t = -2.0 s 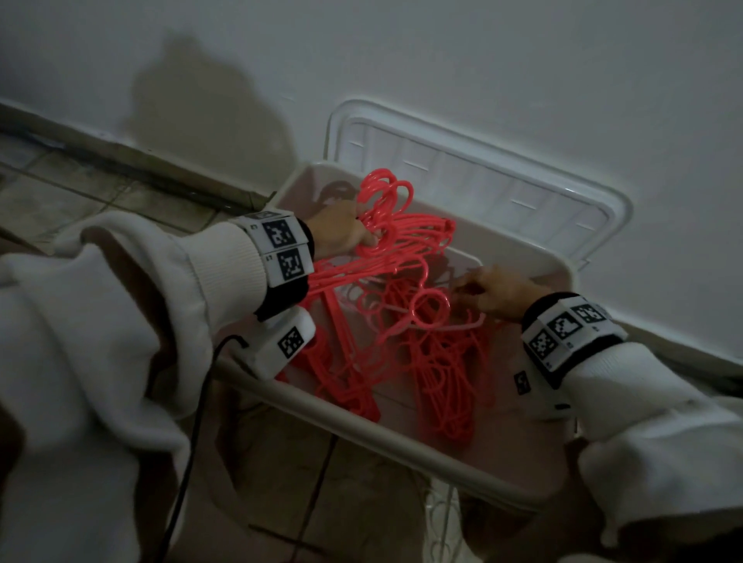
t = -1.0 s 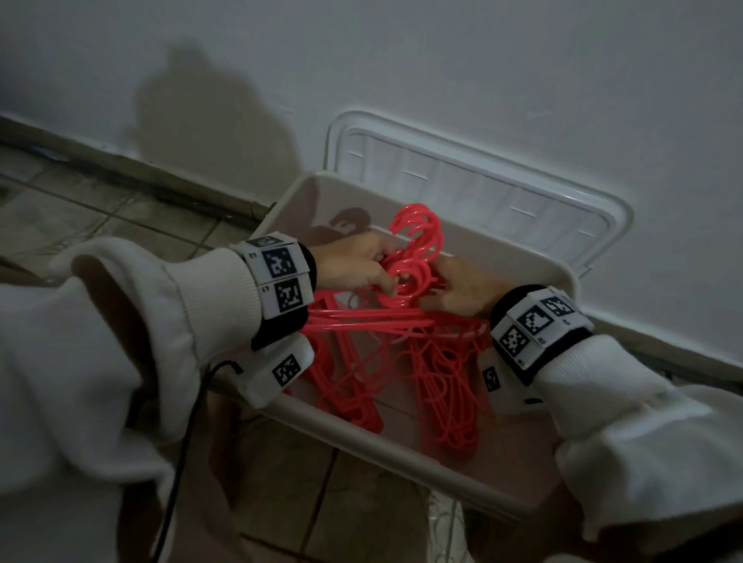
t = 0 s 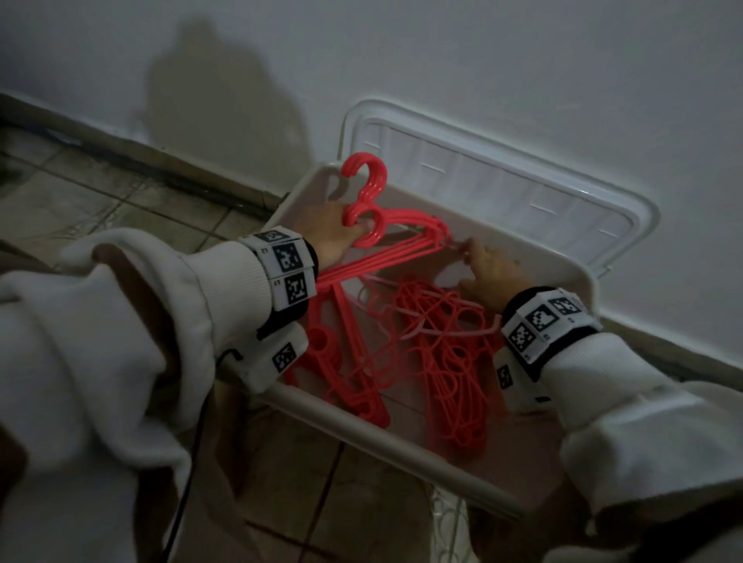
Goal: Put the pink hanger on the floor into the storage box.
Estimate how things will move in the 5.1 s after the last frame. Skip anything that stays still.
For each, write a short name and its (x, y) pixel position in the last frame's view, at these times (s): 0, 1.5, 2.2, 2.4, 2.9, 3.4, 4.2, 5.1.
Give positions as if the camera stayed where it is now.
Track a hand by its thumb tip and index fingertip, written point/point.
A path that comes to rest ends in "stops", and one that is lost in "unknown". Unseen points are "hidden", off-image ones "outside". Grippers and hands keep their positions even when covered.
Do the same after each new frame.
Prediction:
bunch of red hangers: (369, 234) (379, 222) (380, 226) (379, 227) (378, 235) (392, 264) (379, 233) (379, 223)
red hanger: hidden (434, 300) (449, 319) (442, 317) (437, 303) (410, 258) hidden hidden
red hanger: hidden hidden hidden hidden hidden (380, 347) (383, 344) (422, 275)
left hand: (373, 219)/(358, 242) (389, 207)/(364, 225) (388, 213)/(366, 228) (385, 213)/(362, 232) (391, 225)/(367, 245) (416, 273)/(403, 268) (381, 236)/(360, 240) (384, 224)/(376, 221)
right hand: (452, 283)/(461, 254) (440, 283)/(447, 280) (474, 340)/(463, 327) (471, 339)/(459, 333) (450, 307)/(446, 297) (413, 253)/(412, 245) (395, 361)/(393, 347) (478, 272)/(465, 277)

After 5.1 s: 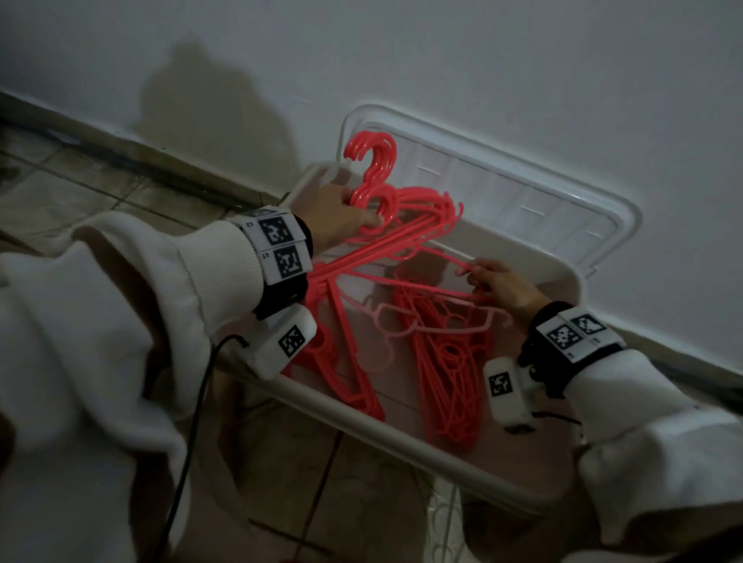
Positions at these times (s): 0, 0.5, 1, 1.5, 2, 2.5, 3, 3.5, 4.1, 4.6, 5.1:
bunch of red hangers: (377, 221) (365, 204) (412, 240) (416, 247) (389, 240) (394, 238) (406, 231) (411, 232) (415, 236) (415, 238) (409, 236)
pink hanger: (412, 317) (412, 317) (412, 317) (412, 317) (412, 317) (412, 317) (412, 317) (415, 306) (421, 297) (415, 310) (415, 310)
stack of red hangers: (447, 366) (447, 366) (447, 366) (447, 366) (447, 366) (447, 366) (447, 366) (447, 366) (447, 366) (447, 366) (426, 345)
red hanger: (418, 273) (464, 275) (433, 282) (410, 281) hidden hidden hidden hidden hidden hidden hidden
left hand: (382, 222)/(375, 218) (376, 211)/(371, 201) (419, 250)/(417, 259) (415, 267)/(413, 265) (385, 249)/(388, 242) (390, 250)/(391, 248) (403, 240)/(402, 238) (407, 241)/(404, 239) (415, 246)/(413, 243) (411, 246)/(415, 242) (406, 246)/(402, 247)
right hand: (471, 270)/(459, 274) (487, 290)/(492, 300) (368, 323)/(371, 333) (375, 326)/(362, 319) (433, 306)/(448, 299) (434, 296)/(439, 276) (463, 286)/(462, 262) (459, 302)/(462, 284) (482, 290)/(476, 278) (472, 285)/(471, 266) (391, 389)/(385, 373)

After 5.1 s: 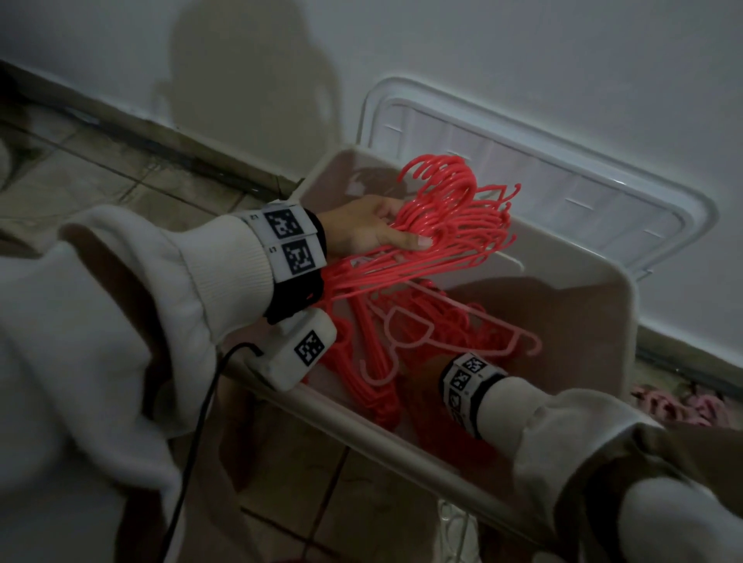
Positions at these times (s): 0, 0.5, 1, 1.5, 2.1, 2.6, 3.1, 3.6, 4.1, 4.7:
bunch of red hangers: (434, 232) (432, 238) (433, 240) (447, 246) (440, 239) (449, 211) (446, 206) (444, 212) stops
pink hanger: (430, 323) (430, 323) (430, 323) (430, 323) (444, 304) (461, 262) (458, 252) (457, 256) (469, 260) (469, 260)
stack of red hangers: (447, 348) (449, 348) (453, 349) (465, 362) stops
left hand: (431, 245)/(426, 243) (426, 253)/(429, 247) (428, 254)/(425, 252) (442, 260)/(440, 253) (435, 256)/(432, 249) (444, 221)/(448, 212) (442, 217)/(447, 206) (441, 223)/(443, 215) (439, 221)/(439, 217) (442, 225)/(438, 223)
right hand: (407, 393)/(401, 374) (400, 388)/(393, 352) (400, 361)/(402, 340) (449, 368)/(445, 346) (490, 308)/(484, 310) (502, 271)/(498, 274) (504, 268)/(497, 270) (500, 267)/(494, 256) (413, 324)/(404, 308) (432, 329)/(414, 320)

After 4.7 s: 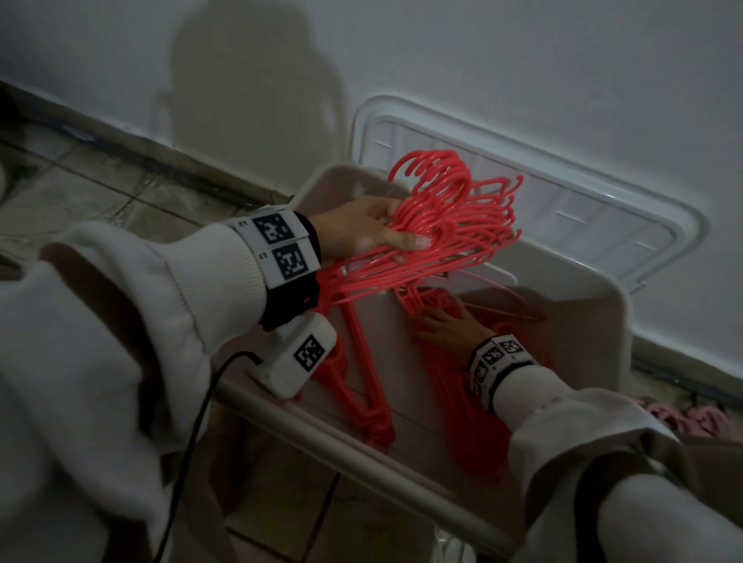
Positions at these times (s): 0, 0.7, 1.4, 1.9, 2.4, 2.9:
pink hanger: (455, 279) (455, 279) (455, 279) (444, 304) (433, 281) (440, 279)
right hand: (426, 343)/(409, 333) (439, 352)/(429, 335) (434, 349)/(442, 356) (440, 354)/(431, 345) (474, 282)/(471, 253) (442, 293)/(452, 264)

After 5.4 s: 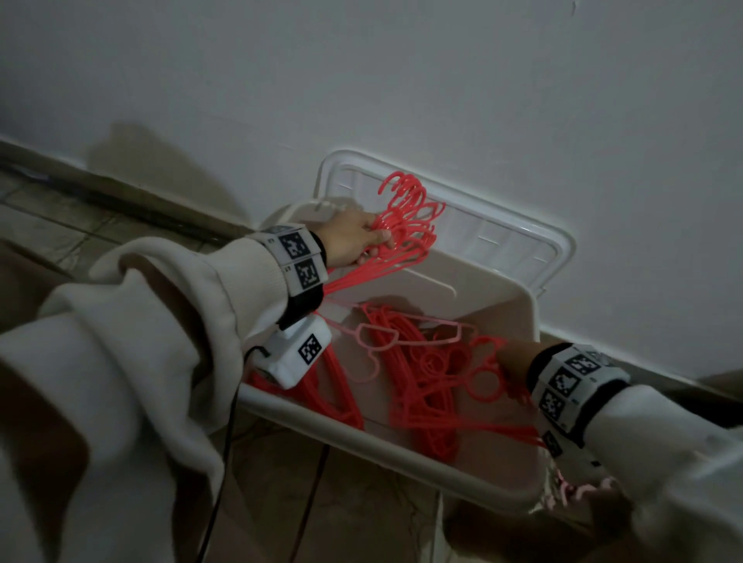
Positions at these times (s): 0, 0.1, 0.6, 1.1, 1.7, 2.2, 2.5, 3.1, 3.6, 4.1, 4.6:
bunch of red hangers: (392, 240) (395, 239) (392, 240) (391, 240) (405, 270) (408, 266) (408, 265) (410, 268) (407, 263) (408, 249) (393, 242)
stack of red hangers: (418, 374) (418, 374) (418, 374) (418, 374) (418, 374) (418, 374) (418, 374) (418, 374) (418, 374) (401, 353) (404, 358)
thick red hanger: (476, 397) (475, 397) (459, 383) (454, 368) (454, 355) (458, 350) (458, 350) (436, 364) (422, 352) hidden hidden
left hand: (385, 233)/(388, 245) (386, 234)/(390, 246) (386, 233)/(390, 244) (383, 236)/(386, 248) (394, 278)/(402, 280) (399, 276)/(394, 270) (397, 272)/(393, 266) (396, 275)/(396, 265) (395, 269)/(395, 257) (394, 258)/(391, 246) (379, 251)/(368, 246)
right hand: (499, 372)/(494, 361) (481, 367)/(480, 355) (438, 384)/(438, 365) (464, 381)/(462, 380) (453, 374)/(453, 368) (470, 364)/(466, 366) (465, 364)/(465, 362) (428, 363)/(434, 374) (431, 345)/(437, 345) (409, 338)/(403, 334) (404, 347)/(400, 353)

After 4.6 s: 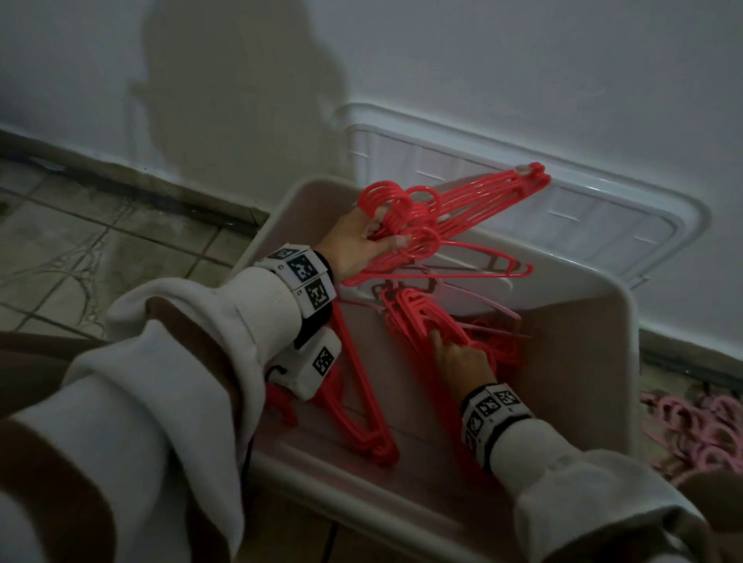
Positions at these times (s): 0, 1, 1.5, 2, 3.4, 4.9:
bunch of red hangers: (424, 226) (401, 225) (344, 248) (335, 321) (336, 341) (333, 332)
pink hanger: (443, 295) (443, 295) (443, 295) (443, 295) (443, 295) (458, 272)
left hand: (405, 240)/(391, 232) (386, 238)/(358, 244) (325, 231)/(334, 244) (348, 351)/(337, 349) (363, 339)/(363, 341) (398, 295)/(412, 276)
right hand: (442, 355)/(439, 358) (432, 360)/(451, 317) (442, 345)/(452, 315) (443, 342)/(443, 323) (427, 358)/(414, 343) (415, 350)/(445, 301)

